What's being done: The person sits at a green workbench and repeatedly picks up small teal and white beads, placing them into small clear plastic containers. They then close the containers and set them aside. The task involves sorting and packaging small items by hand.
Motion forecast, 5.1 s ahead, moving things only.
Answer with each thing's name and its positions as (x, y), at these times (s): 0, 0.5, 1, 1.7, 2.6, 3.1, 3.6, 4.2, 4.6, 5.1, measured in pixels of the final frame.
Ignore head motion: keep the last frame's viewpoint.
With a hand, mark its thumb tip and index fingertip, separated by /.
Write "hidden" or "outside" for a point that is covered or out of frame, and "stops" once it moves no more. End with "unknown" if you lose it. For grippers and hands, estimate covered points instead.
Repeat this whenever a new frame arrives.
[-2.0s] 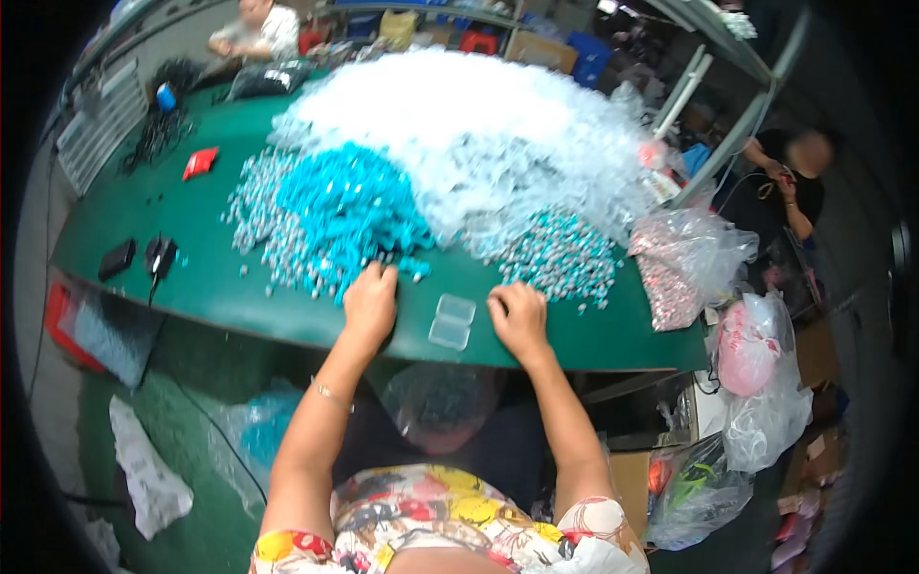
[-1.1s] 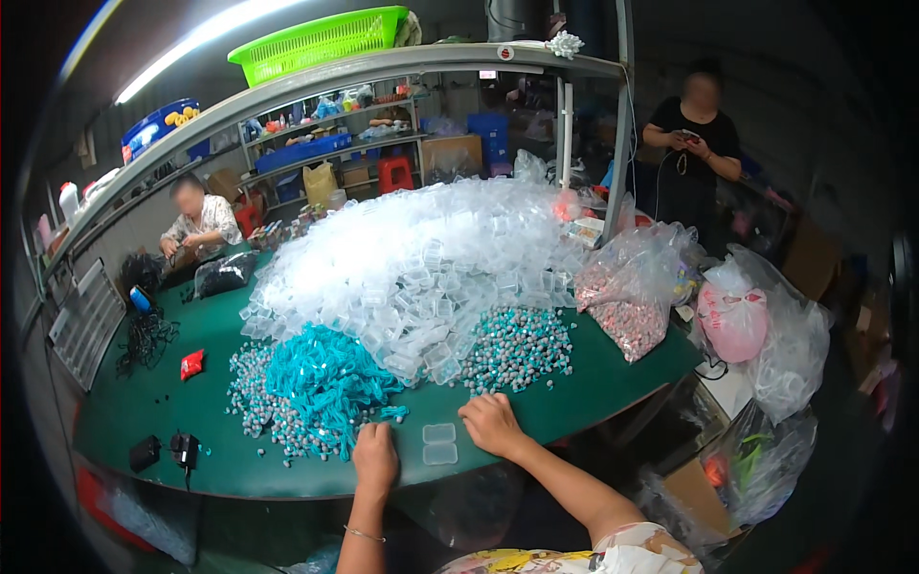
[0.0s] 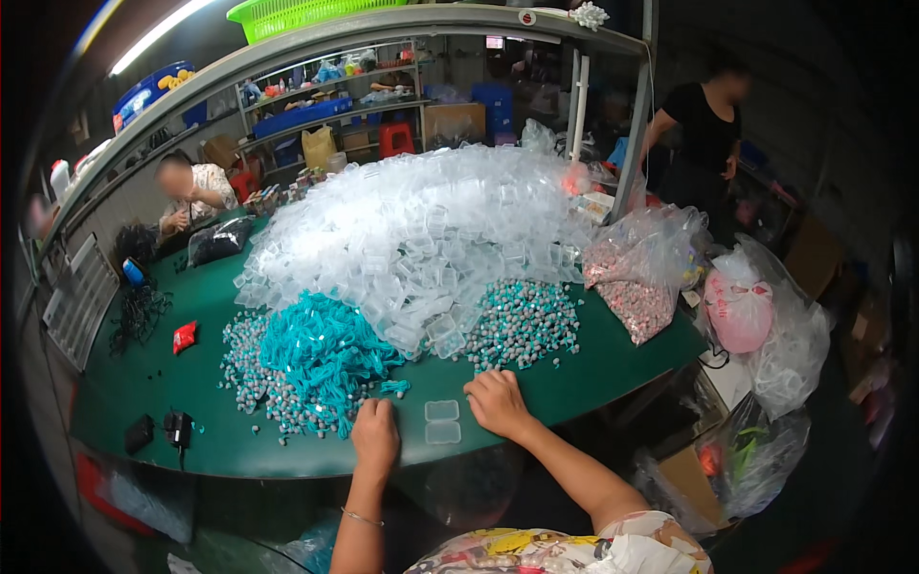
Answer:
small clear plastic case: (442, 422) (442, 422) (445, 417) (446, 425) (442, 419) (446, 418) (449, 424) (485, 460) hidden hidden
small clear plastic case: (444, 336) (444, 336) (444, 336) (444, 336) (444, 336) (444, 336) (444, 336) (453, 328) (446, 407) (450, 409)
teal cord bundle: (395, 387) (395, 387) (395, 387) (395, 387) (441, 428) (447, 425) (445, 425) hidden hidden hidden
teal and white bead: hidden (414, 422) (444, 432) (442, 432) hidden hidden hidden hidden hidden hidden
left hand: (387, 410)/(389, 405) (409, 424)/(408, 418) (437, 436)/(435, 427) (445, 442)/(433, 415) (448, 443)/(431, 417) (448, 443)/(431, 417) (447, 434)/(436, 416) (482, 468)/(468, 461) (441, 445)/(438, 441) (393, 410)/(388, 405)
right hand: (472, 398)/(468, 392) (474, 397)/(471, 392) (456, 432)/(454, 426) (422, 387)/(418, 381) (456, 419)/(451, 416) (453, 399)/(447, 393) (457, 429)/(448, 413) (463, 343)/(460, 336) (458, 426)/(455, 424) (469, 364)/(469, 362)

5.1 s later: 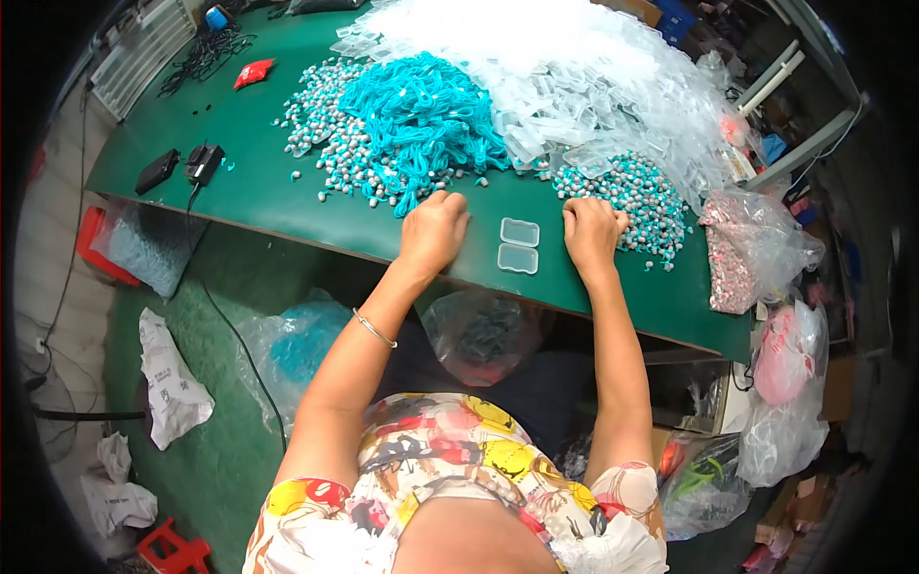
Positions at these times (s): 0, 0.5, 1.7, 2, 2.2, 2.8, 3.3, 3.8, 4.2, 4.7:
small clear plastic case: (518, 245) (518, 241) (476, 234) (475, 236) (474, 235) (478, 237) (475, 248) (474, 238) (475, 240) (482, 252)
teal cord bundle: hidden hidden (500, 159) (477, 229) (467, 244) (474, 245) (472, 250) (471, 239) (471, 241) hidden
left hand: (464, 214)/(462, 206) (504, 257)/(506, 248) (467, 261)/(461, 223) (467, 266)/(459, 229) (468, 266)/(460, 230) (468, 265)/(457, 214) (463, 261)/(464, 225) (466, 252)/(450, 225) (466, 256)/(453, 242) (471, 261)/(467, 245)
right hand: (565, 213)/(566, 210) (528, 264)/(529, 260) (497, 164)/(502, 151) (494, 239)/(493, 226) (486, 247)/(484, 239) (491, 228)/(490, 212) (485, 265)/(480, 238) (485, 253)/(483, 223) (483, 255)/(481, 224) (488, 260)/(484, 244)

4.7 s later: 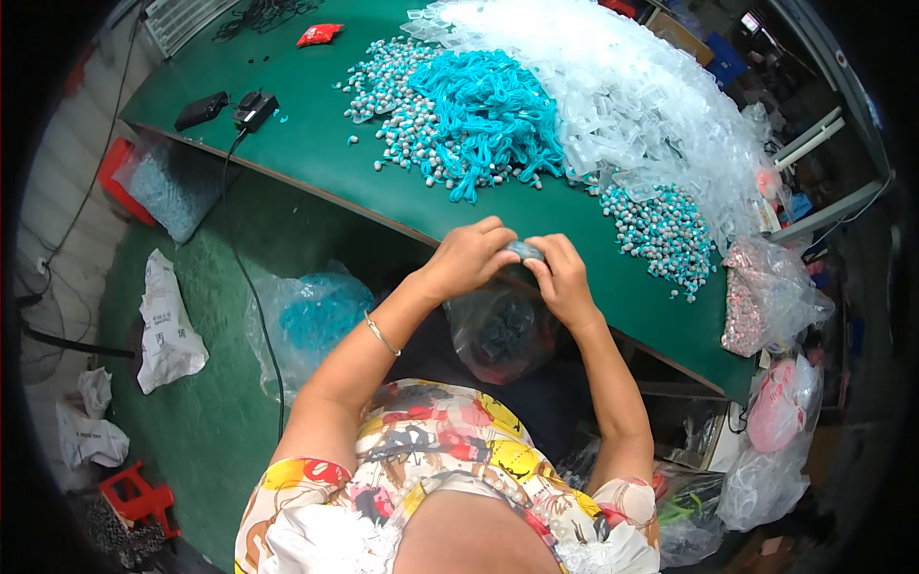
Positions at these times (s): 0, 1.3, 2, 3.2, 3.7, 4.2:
teal cord bundle: hidden hidden hidden hidden (530, 181) (562, 239)
left hand: (515, 257)/(513, 241) (524, 184)/(525, 180) (539, 201)/(537, 196) (548, 269)/(545, 253) (549, 273)/(550, 250) (549, 270)/(549, 234)
right hand: (530, 259)/(530, 243) (585, 220)/(588, 214) (590, 195)/(593, 190) (575, 249)/(576, 247) (540, 174)/(530, 167) (573, 255)/(577, 247)

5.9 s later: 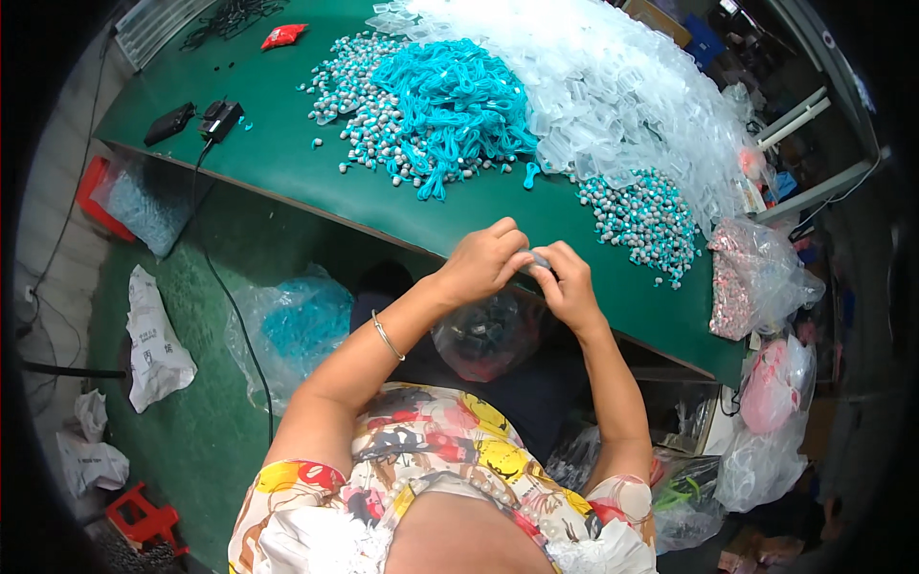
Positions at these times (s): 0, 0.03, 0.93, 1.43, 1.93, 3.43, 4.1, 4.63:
teal cord bundle: (531, 175) (531, 175) (531, 175) (531, 175) (531, 175) (533, 170) (534, 239) (536, 252)
teal and white bead: hidden hidden hidden hidden (494, 217) (529, 252) (527, 255) hidden
left hand: (527, 257)/(522, 246) (525, 257)/(520, 248) (476, 192)/(476, 187) (501, 202)/(499, 195) (487, 214)/(490, 207) (525, 265)/(525, 237) stops
right hand: (532, 267)/(535, 252) (530, 269)/(532, 255) (551, 259)/(554, 254) (589, 213)/(591, 206) (578, 203)/(580, 196) (527, 180)/(542, 182) (551, 249)/(553, 243) (550, 238)/(555, 217)

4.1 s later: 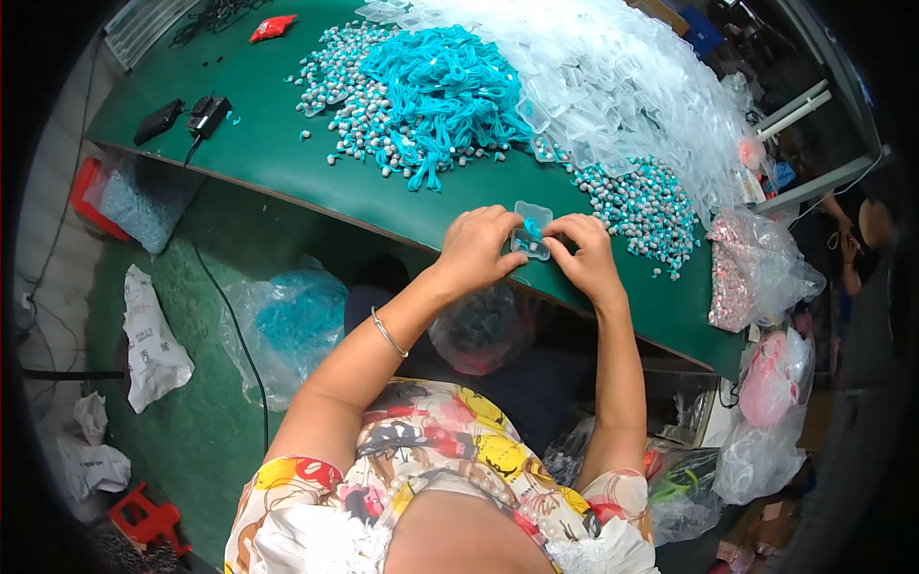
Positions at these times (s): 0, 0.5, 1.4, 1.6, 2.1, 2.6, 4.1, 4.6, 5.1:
small clear plastic case: (531, 231) (533, 233) (530, 249) (536, 248) (536, 270) hidden hidden hidden hidden
small clear plastic case: hidden hidden hidden hidden (557, 172) (563, 185) (526, 242) stops
teal cord bundle: (530, 230) (532, 243) (535, 248) (535, 250) (534, 271) hidden hidden hidden hidden
left hand: (521, 257)/(519, 225) (521, 258)/(518, 229) (520, 245)/(513, 237) (525, 245)/(514, 239) (526, 278)/(517, 264) (509, 336)/(510, 322) (502, 194)/(501, 189) (508, 254)/(505, 247) (508, 268)/(508, 245)
right hand: (547, 240)/(549, 233) (547, 228)/(551, 207) (528, 257)/(531, 245) (536, 186)/(543, 180) (563, 188)/(568, 173) (582, 190)/(583, 183) (552, 165)/(553, 164) (530, 259)/(532, 254) (525, 171)/(530, 161)

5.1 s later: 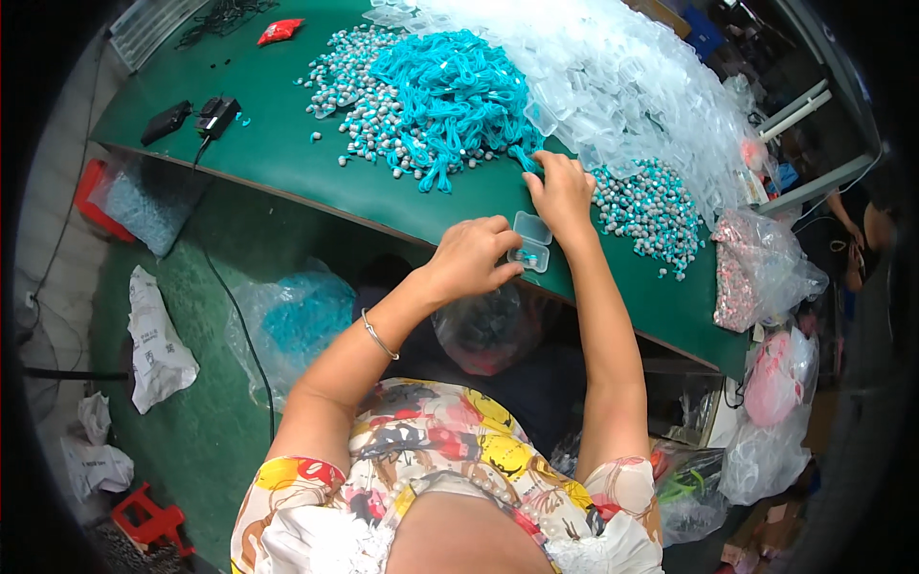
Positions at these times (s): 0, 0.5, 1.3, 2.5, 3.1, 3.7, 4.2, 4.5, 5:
small clear plastic case: (530, 243) (528, 241) (531, 240) (524, 239) (520, 240) (528, 240) (530, 256) (534, 256) (544, 334)
teal cord bundle: (526, 161) (535, 236) (531, 248) (527, 240) (521, 240) (529, 251) (529, 258) hidden hidden
left hand: (516, 269)/(516, 247) (515, 267)/(516, 224) (514, 265)/(518, 231) (516, 242)/(515, 237) (507, 231)/(499, 228) (510, 267)/(519, 234) (517, 265)/(524, 230) (520, 259)/(512, 248) (539, 340)/(526, 326)
right hand: (531, 174)/(536, 164) (556, 252)/(557, 240) (545, 234)/(549, 218) (529, 251)/(534, 242) (529, 250)/(533, 244) (553, 227)/(553, 218) (536, 267)/(542, 244) (530, 261)/(531, 249) (595, 161)/(615, 130)

